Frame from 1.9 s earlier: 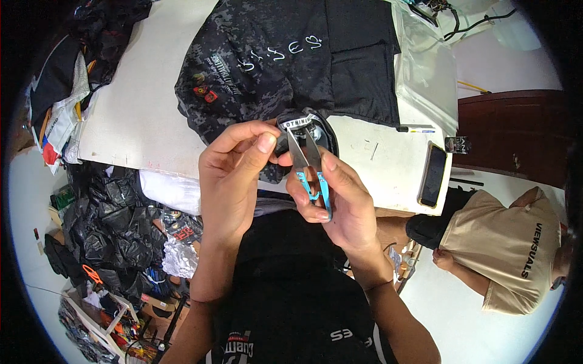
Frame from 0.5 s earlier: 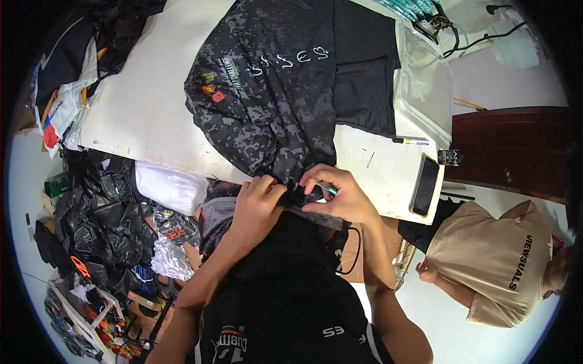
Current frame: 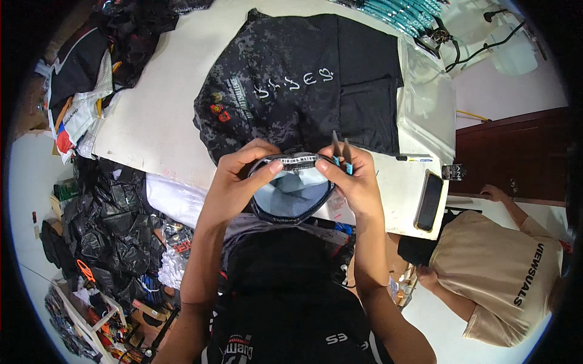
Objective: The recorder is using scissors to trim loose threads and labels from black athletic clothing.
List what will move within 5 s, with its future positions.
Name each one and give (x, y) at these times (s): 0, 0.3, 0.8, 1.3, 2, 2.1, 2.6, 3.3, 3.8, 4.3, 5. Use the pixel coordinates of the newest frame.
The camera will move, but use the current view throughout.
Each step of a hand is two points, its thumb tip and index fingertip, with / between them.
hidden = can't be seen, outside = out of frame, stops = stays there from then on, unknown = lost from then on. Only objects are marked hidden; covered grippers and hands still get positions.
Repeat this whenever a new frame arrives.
black camouflage shirt: (296, 96) (299, 82) (305, 81) (302, 81) (303, 82) (304, 82) (305, 78) (308, 76) (308, 75) (312, 78) (315, 81)
blue-handled thread snips: (343, 158) (369, 154) (362, 184) (375, 177) (361, 174) (364, 174) (375, 149) (366, 166) (371, 169) (369, 166) (403, 169)
left hand: (282, 163)/(285, 159) (277, 146)/(283, 149) (287, 135)/(301, 142) (290, 132)/(304, 143) (299, 131)/(308, 143) (300, 131)/(309, 142) (291, 111)/(306, 123) (301, 126)/(312, 138) (300, 118)/(313, 131) (306, 125)/(319, 138) (311, 124)/(321, 139)
right hand: (314, 165)/(316, 161) (334, 156)/(338, 149) (316, 174)/(332, 152) (338, 168)/(350, 157) (326, 163)/(335, 143) (327, 162)/(335, 147) (364, 158)/(362, 134) (337, 178)/(350, 150) (354, 174)/(373, 154) (343, 173)/(358, 156) (343, 174)/(371, 123)

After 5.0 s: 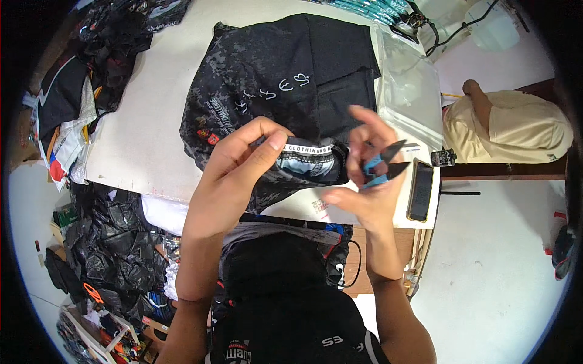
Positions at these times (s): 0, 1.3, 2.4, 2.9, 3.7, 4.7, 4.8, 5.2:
black camouflage shirt: (281, 89) (296, 95) (279, 92) (282, 91) (283, 93) (289, 92) stops
blue-handled thread snips: (381, 167) (370, 201) (336, 181) (333, 179) (345, 183) (346, 183) (350, 185) (368, 166)
left hand: (281, 134)/(293, 147) (292, 146)/(303, 155) (282, 135)/(295, 139) (282, 137)/(296, 141) (278, 140)/(292, 144) (286, 148)/(300, 153) (288, 147)/(302, 153) (287, 143)/(301, 146)
right hand: (319, 178)/(344, 124) (326, 176)/(337, 168) (324, 187)/(340, 150) (322, 192)/(334, 161) (324, 195)/(336, 167) (329, 196)/(336, 172) (331, 195)/(339, 173) (351, 175)/(366, 150)

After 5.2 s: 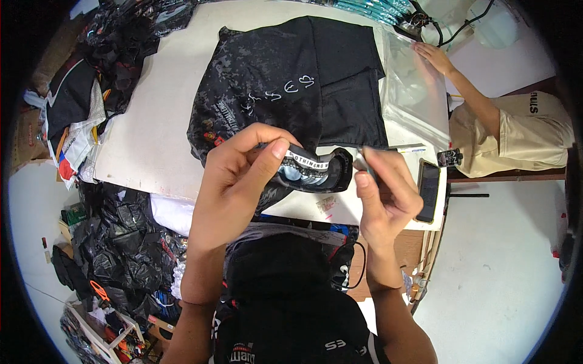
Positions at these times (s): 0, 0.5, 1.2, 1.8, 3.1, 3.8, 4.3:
black camouflage shirt: (286, 91) (282, 85) (255, 108) (264, 88) (263, 94) (235, 121) (238, 125)
blue-handled thread snips: (366, 167) (346, 165) (367, 160) (338, 140) (310, 77) (259, 105) (277, 119)
left hand: (284, 144)/(298, 147) (296, 158)/(294, 151) (249, 179)/(253, 158) (114, 86)/(123, 66) (221, 41)/(221, 38) (244, 138)/(243, 131) (238, 144)/(242, 136)
right hand: (350, 175)/(363, 150) (305, 167)/(314, 154) (341, 155)/(351, 148) (337, 149)/(338, 135) (294, 73)/(290, 76) (233, 120)/(247, 127) (255, 128)/(259, 141)

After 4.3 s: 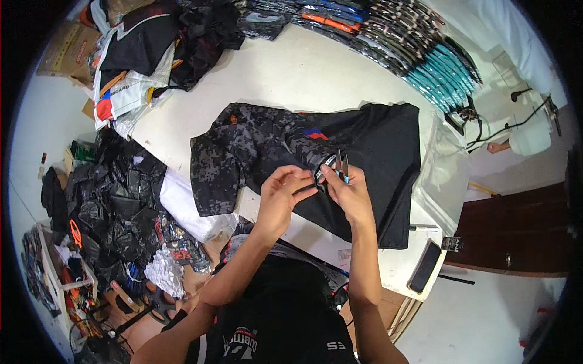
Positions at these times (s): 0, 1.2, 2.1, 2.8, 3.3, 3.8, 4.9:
black camouflage shirt: (308, 159) (326, 168) (322, 166) stops
blue-handled thread snips: (343, 169) (348, 197) (348, 214) (356, 206) (340, 189) (340, 189) (354, 196)
left hand: (301, 175)/(306, 170) (284, 158)/(293, 155) (278, 159)/(289, 153) (276, 159)/(292, 155) (281, 158)/(299, 155) (284, 158)/(299, 157) (291, 164)/(302, 163)
right hand: (321, 168)/(320, 180) (321, 186)/(326, 178) (326, 200)/(329, 199) (342, 209)/(346, 186) (330, 194)/(342, 170) (329, 193)/(338, 173) (327, 184)/(330, 176)

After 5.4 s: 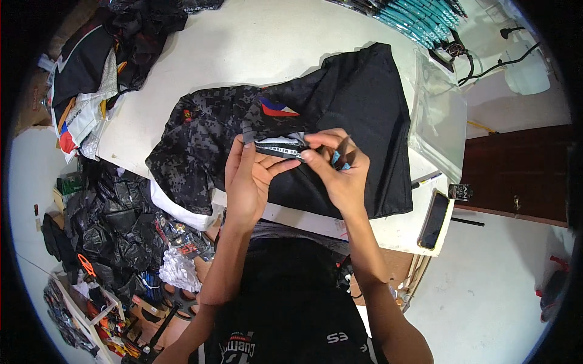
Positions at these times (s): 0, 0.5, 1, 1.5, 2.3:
blue-handled thread snips: (341, 158) (352, 154) (344, 159) (332, 161) (334, 176)
right hand: (309, 150)/(311, 143) (319, 147)/(319, 144) (308, 157)/(311, 144) (300, 154)/(302, 149) (303, 174)/(305, 171)

